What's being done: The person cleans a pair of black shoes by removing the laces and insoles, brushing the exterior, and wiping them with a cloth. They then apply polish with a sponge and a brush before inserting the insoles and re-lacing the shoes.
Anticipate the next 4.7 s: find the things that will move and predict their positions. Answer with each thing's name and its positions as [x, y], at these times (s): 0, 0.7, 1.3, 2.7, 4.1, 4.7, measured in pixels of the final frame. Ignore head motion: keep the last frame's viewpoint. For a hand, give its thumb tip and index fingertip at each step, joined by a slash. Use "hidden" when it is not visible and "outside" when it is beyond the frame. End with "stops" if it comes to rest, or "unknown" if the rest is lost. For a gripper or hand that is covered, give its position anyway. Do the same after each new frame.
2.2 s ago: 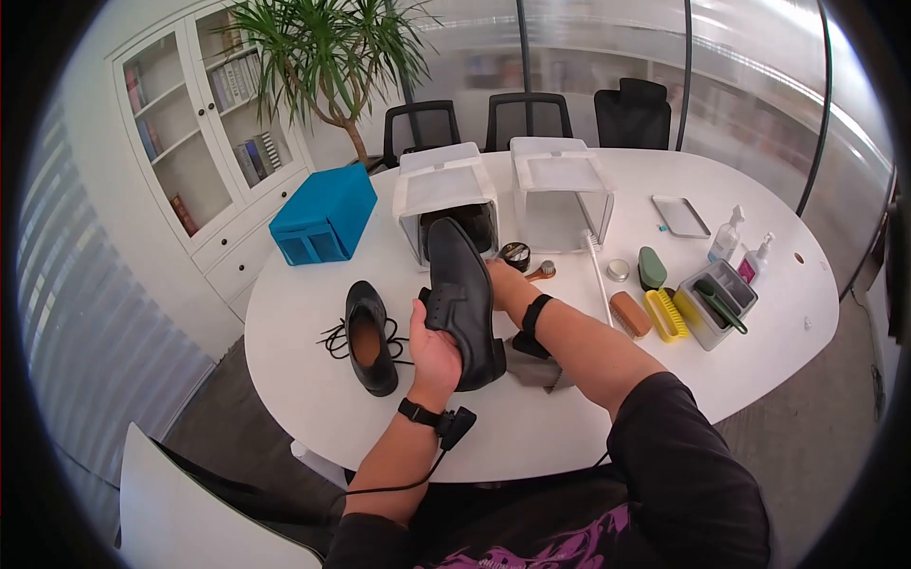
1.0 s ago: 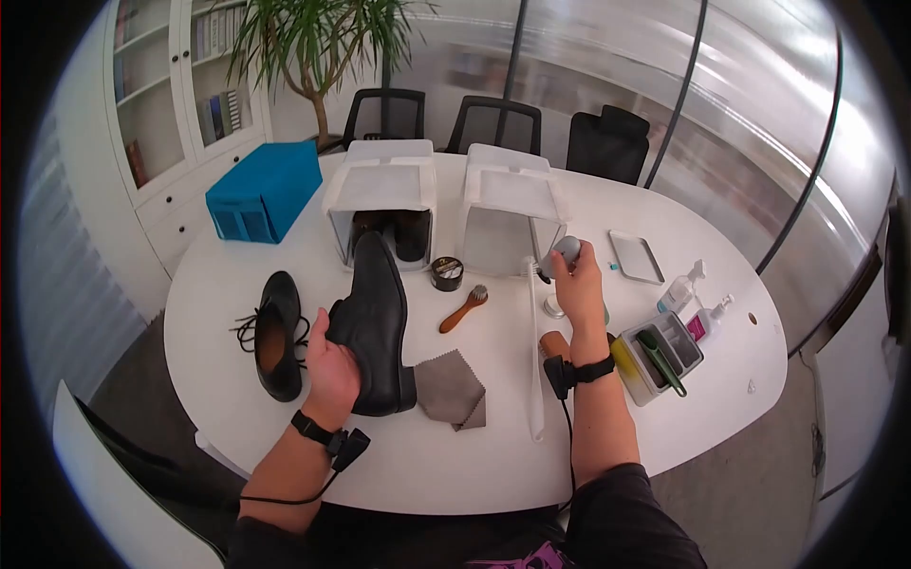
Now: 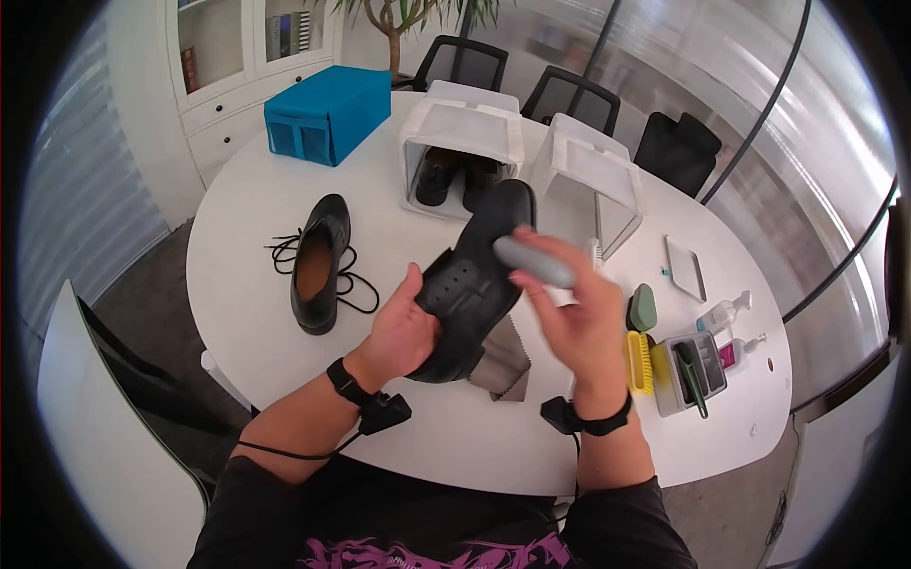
black leather shoe: [471, 280] [435, 280] [433, 279] [450, 272] [453, 327] [379, 250]
gray polish applicator bottle: [535, 262] [482, 312] [459, 338] [481, 309] [564, 260] [502, 306]
left hand: [410, 259]/[475, 265] [388, 239]/[457, 236] [378, 236]/[449, 235] [396, 244]/[457, 252] [394, 288]/[452, 298] [407, 301]/[415, 261]
right hand: [527, 279]/[539, 238] [469, 322]/[469, 294] [456, 343]/[455, 314] [470, 317]/[479, 280] [559, 266]/[537, 248] [466, 332]/[478, 318]

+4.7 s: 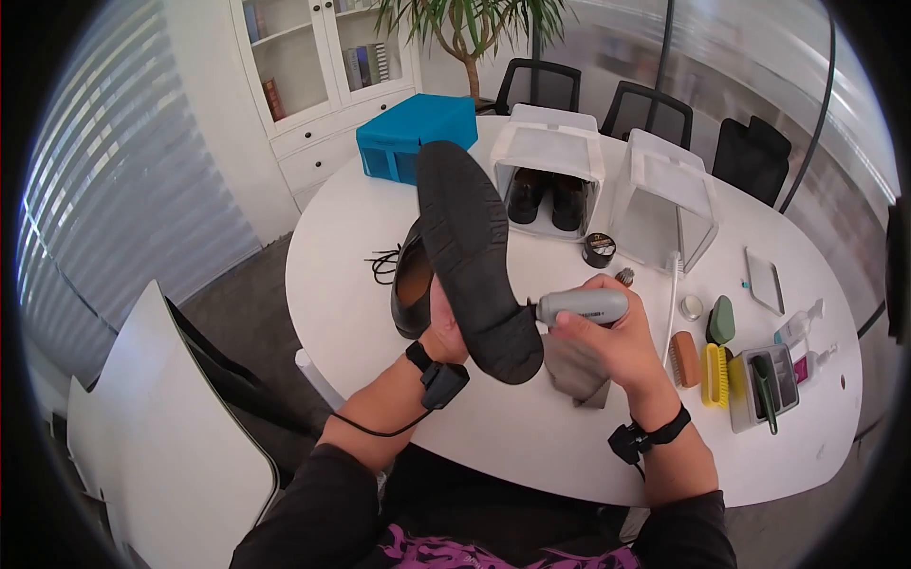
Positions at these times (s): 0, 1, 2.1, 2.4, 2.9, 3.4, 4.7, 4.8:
black leather shoe: [473, 259] [515, 263] [573, 296] [554, 309] [521, 257] [540, 252] [549, 318] [544, 273]
gray polish applicator bottle: [582, 307] [612, 306] [640, 298] stops
gray cleaning cloth: [576, 370] [576, 370] [646, 251] [585, 236] [530, 318] [522, 306] [550, 276] [526, 294]
left hand: [498, 305]/[506, 269] [462, 239]/[503, 229] [525, 276]/[572, 280] [525, 276]/[573, 276] [482, 257]/[523, 256] [493, 261]/[530, 251] [517, 272]/[560, 271] [501, 265]/[540, 259]
right hand: [549, 330]/[561, 319] [605, 323]/[612, 306] [653, 251]/[649, 244] [601, 285]/[588, 254] [539, 360]/[529, 333] [535, 329]/[539, 277] [561, 309]/[557, 260] [542, 325]/[534, 277]

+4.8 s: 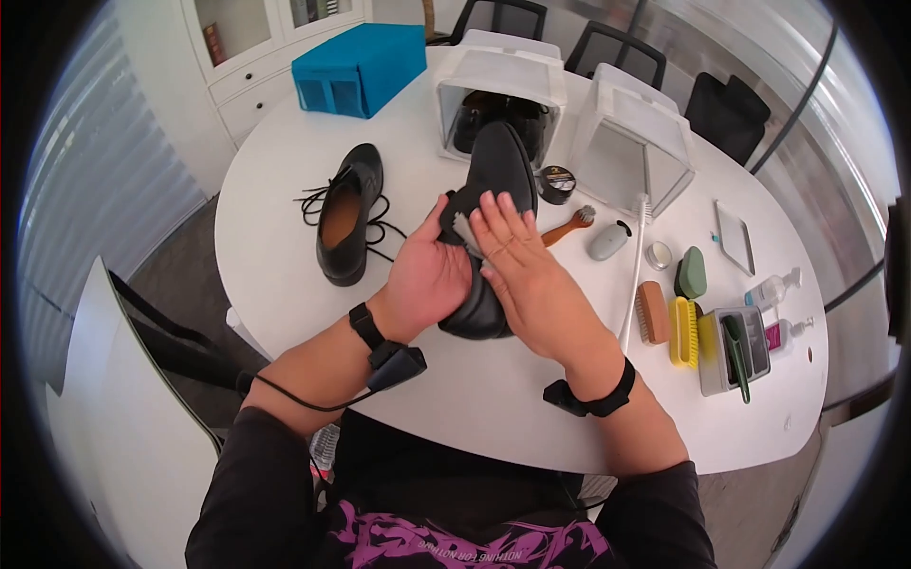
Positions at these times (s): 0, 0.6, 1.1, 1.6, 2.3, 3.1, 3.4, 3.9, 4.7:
black leather shoe: [491, 206] [435, 182] [481, 260] [524, 278] [486, 264] [516, 239] [536, 240] [496, 322] [501, 258]
gray cleaning cloth: [468, 232] [473, 304] [469, 278] [467, 260] [552, 243] [548, 231] [663, 206] [564, 258] [489, 381]
left hand: [440, 197]/[486, 189] [385, 162]/[433, 152] [524, 303]/[531, 270] [517, 342]/[534, 324] [534, 292]/[528, 302] [484, 218]/[533, 221] [449, 198]/[519, 205] [519, 265]/[537, 277] [473, 211]/[521, 235]
right hand: [489, 270]/[478, 210] [503, 282]/[478, 268] [568, 212]/[563, 196] [424, 307]/[420, 273] [567, 285]/[546, 254] [567, 279]/[546, 227] [659, 236]/[670, 172] [536, 300]/[536, 262] [518, 329]/[480, 324]

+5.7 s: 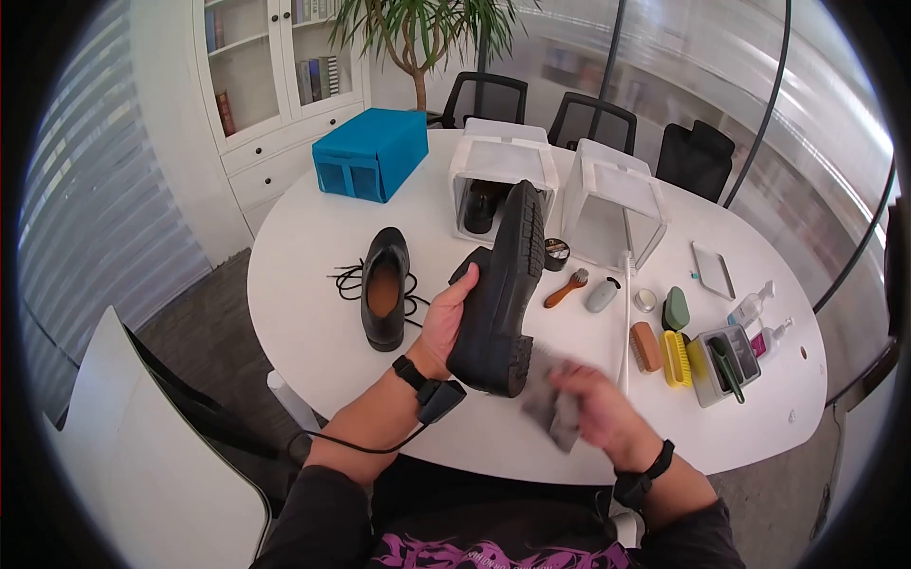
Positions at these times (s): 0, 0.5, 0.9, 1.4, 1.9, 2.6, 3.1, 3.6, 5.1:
black leather shoe: [501, 292] [517, 304] [534, 325] [567, 337] [552, 332] [495, 275] [491, 276] [492, 264] [532, 317]
gray cleaning cloth: [552, 397] [568, 337] [556, 384] [601, 265] [596, 247] [535, 352] [578, 363] [561, 300] hidden
left hand: [470, 265]/[513, 270] [482, 275]/[525, 283] [503, 293]/[545, 306] [542, 328]/[565, 327] [536, 313]/[556, 306] [464, 260]/[499, 258] [460, 253]/[492, 247] [456, 253]/[493, 247] [491, 282]/[539, 296]
right hand: [553, 376]/[538, 367] [585, 319]/[554, 324] [559, 336]/[522, 342] [631, 245]/[599, 247] [611, 257]/[589, 258] [501, 414]/[476, 383] [597, 318]/[576, 347] [597, 255]/[569, 262] [589, 336]/[596, 327]

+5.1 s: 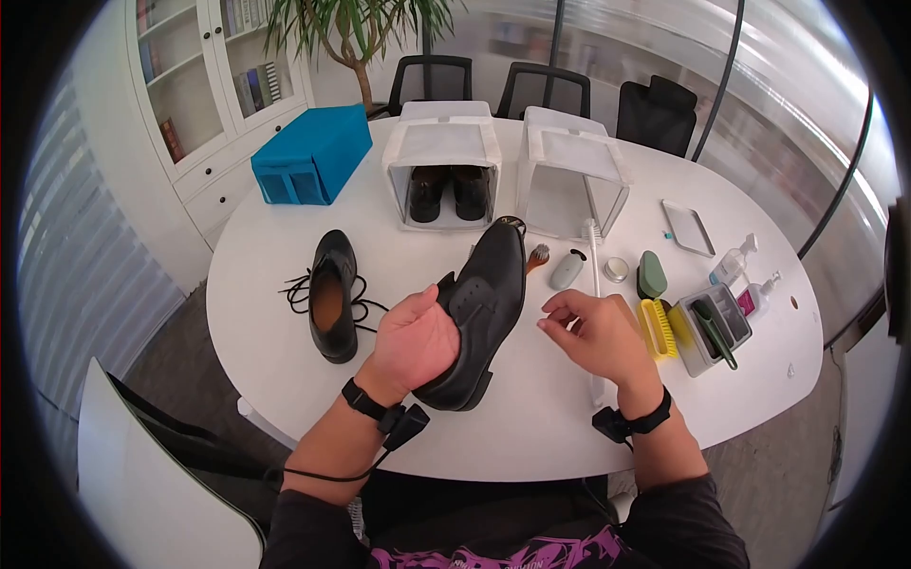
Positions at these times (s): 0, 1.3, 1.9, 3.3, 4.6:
black leather shoe: [478, 313] [491, 340] [503, 338] [509, 377] [510, 375]
black leather shoe: [332, 294] [332, 294] [368, 299] [444, 364] [443, 364]
left hand: [426, 280]/[484, 288] [371, 312]/[353, 271] [394, 387]/[390, 339] [476, 446]/[485, 406] [477, 453]/[485, 420]
right hand: [550, 323]/[557, 312] [500, 420]/[513, 366] [518, 432]/[534, 376] [522, 452]/[538, 399] [525, 440]/[537, 400]

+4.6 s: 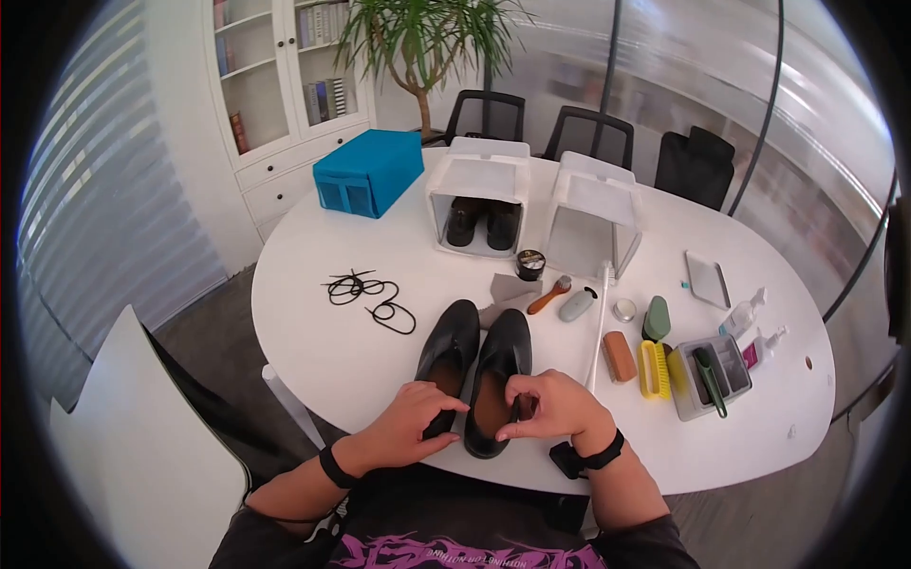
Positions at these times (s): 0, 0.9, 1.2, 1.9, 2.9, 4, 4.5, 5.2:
black leather shoe: [498, 380] [498, 378] [498, 379] [505, 355] [383, 244] stops
black leather shoe: [446, 363] [446, 361] [445, 361] [437, 363] [435, 364] [445, 367] [456, 381] [456, 381]
black shoelace: [390, 312] [390, 312] [390, 312] [390, 312] [390, 312] [463, 240] [568, 280] [612, 351]
left hand: [456, 441]/[468, 412] [448, 445]/[456, 416] [449, 442]/[455, 416] [448, 437]/[451, 412] [441, 437]/[443, 415] [446, 441]/[453, 422] [423, 368]/[427, 336] [466, 320]/[478, 289]
right hand: [500, 439]/[519, 407] [499, 442]/[518, 407] [501, 446]/[518, 409] [505, 420]/[542, 367] [387, 257]/[400, 236] [550, 183]/[544, 185] [692, 245]/[680, 244] [629, 287]/[624, 286]

